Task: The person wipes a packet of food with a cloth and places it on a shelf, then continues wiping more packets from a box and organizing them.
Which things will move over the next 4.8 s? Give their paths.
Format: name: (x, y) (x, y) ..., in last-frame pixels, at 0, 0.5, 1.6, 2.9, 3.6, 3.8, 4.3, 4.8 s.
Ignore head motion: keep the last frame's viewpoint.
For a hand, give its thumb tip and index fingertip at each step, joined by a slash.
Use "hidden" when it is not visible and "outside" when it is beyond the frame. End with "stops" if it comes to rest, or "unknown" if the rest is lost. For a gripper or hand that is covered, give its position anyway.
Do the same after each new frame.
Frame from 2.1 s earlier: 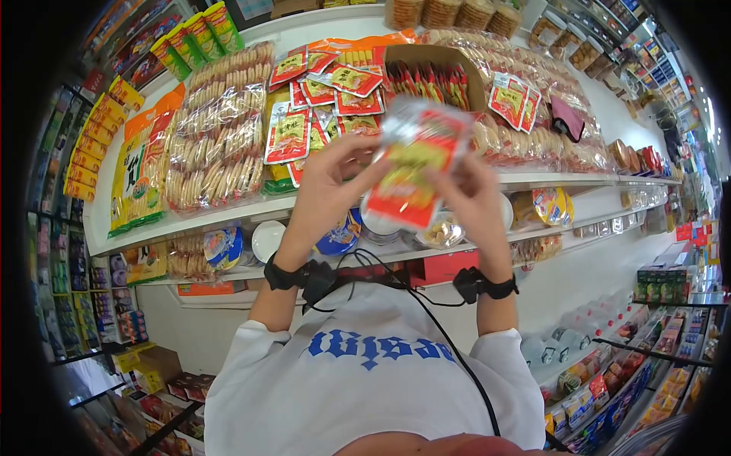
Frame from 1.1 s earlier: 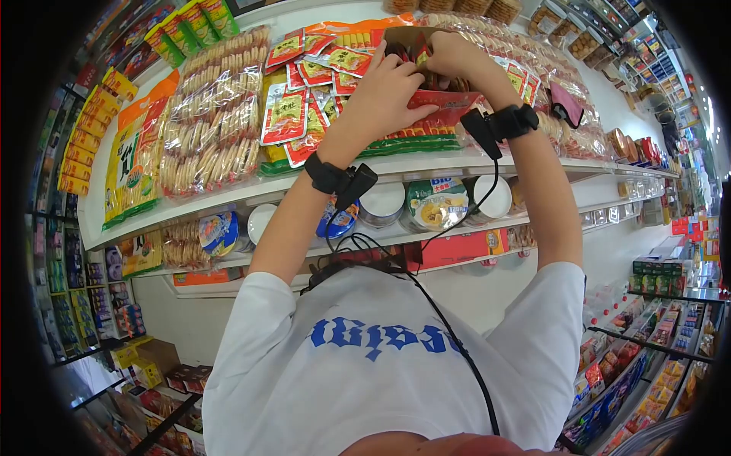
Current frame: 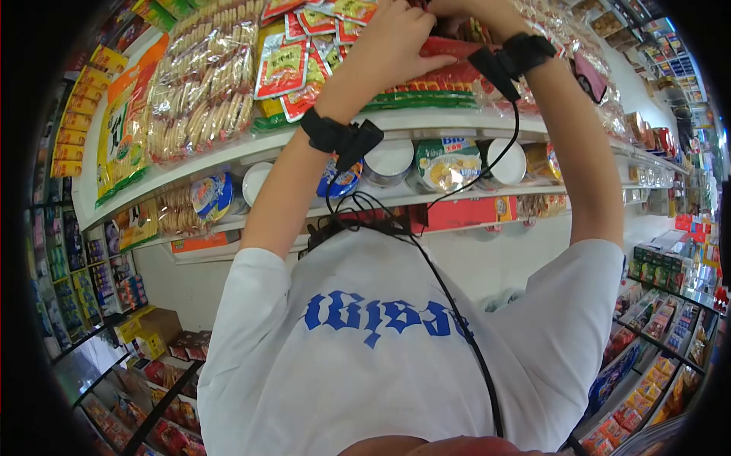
red and yellow snack packet: (308, 89) (308, 89) (308, 89) (308, 89) (308, 89) (302, 95) (332, 122) (553, 47)
open red cardboard snack box: (449, 43) (449, 43) (449, 43) (450, 27) (453, 30) (442, 32) (451, 29) (451, 29)
left hand: (449, 59)/(426, 33) (449, 58)/(430, 31) (270, 96)/(255, 76) (289, 101)/(278, 83) (311, 101)/(297, 79) (321, 106)/(302, 77) (331, 143)/(349, 119) (421, 87)/(421, 34)
right hand: (437, 14)/(448, 14) (430, 24)/(442, 15) (445, 27)/(450, 28) (428, 30)/(421, 13) (456, 3)/(467, 20) outside (368, 96)/(342, 111) (572, 54)/(581, 43)

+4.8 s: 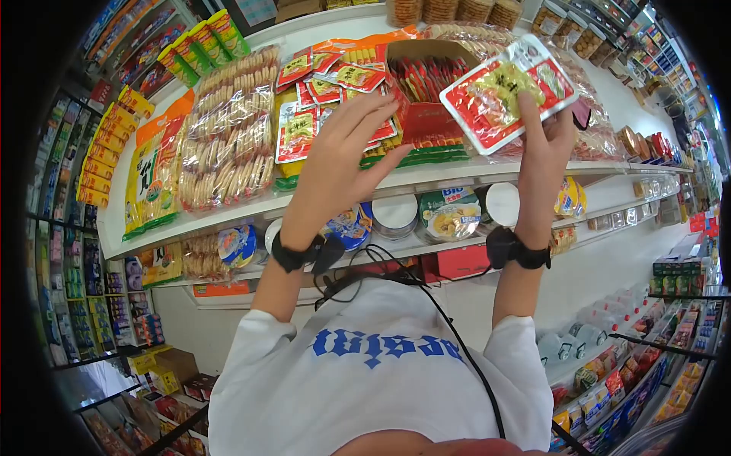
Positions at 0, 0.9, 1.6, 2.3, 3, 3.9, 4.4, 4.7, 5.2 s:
red and yellow snack packet: (507, 93) (409, 57) hidden hidden hidden hidden hidden hidden hidden
red and yellow snack packet: (297, 135) (297, 135) (297, 135) (297, 135) (297, 135) (297, 135) (297, 135) (297, 135) (331, 142)
left hand: (404, 151)/(399, 106) (425, 122)/(409, 96) (422, 123)/(408, 99) (405, 131)/(384, 78) (409, 123)/(377, 71) (435, 114)/(393, 65) (388, 124)/(368, 92) (300, 151)/(306, 145) (327, 152)/(330, 143)
right hand: (526, 94)/(538, 80) (413, 63)/(427, 53) (403, 82)/(406, 77) (416, 85)/(425, 90) (440, 32)/(436, 36) (498, 71)/(469, 58) (488, 108)/(489, 83) (357, 157)/(349, 141) (353, 208)/(343, 179)

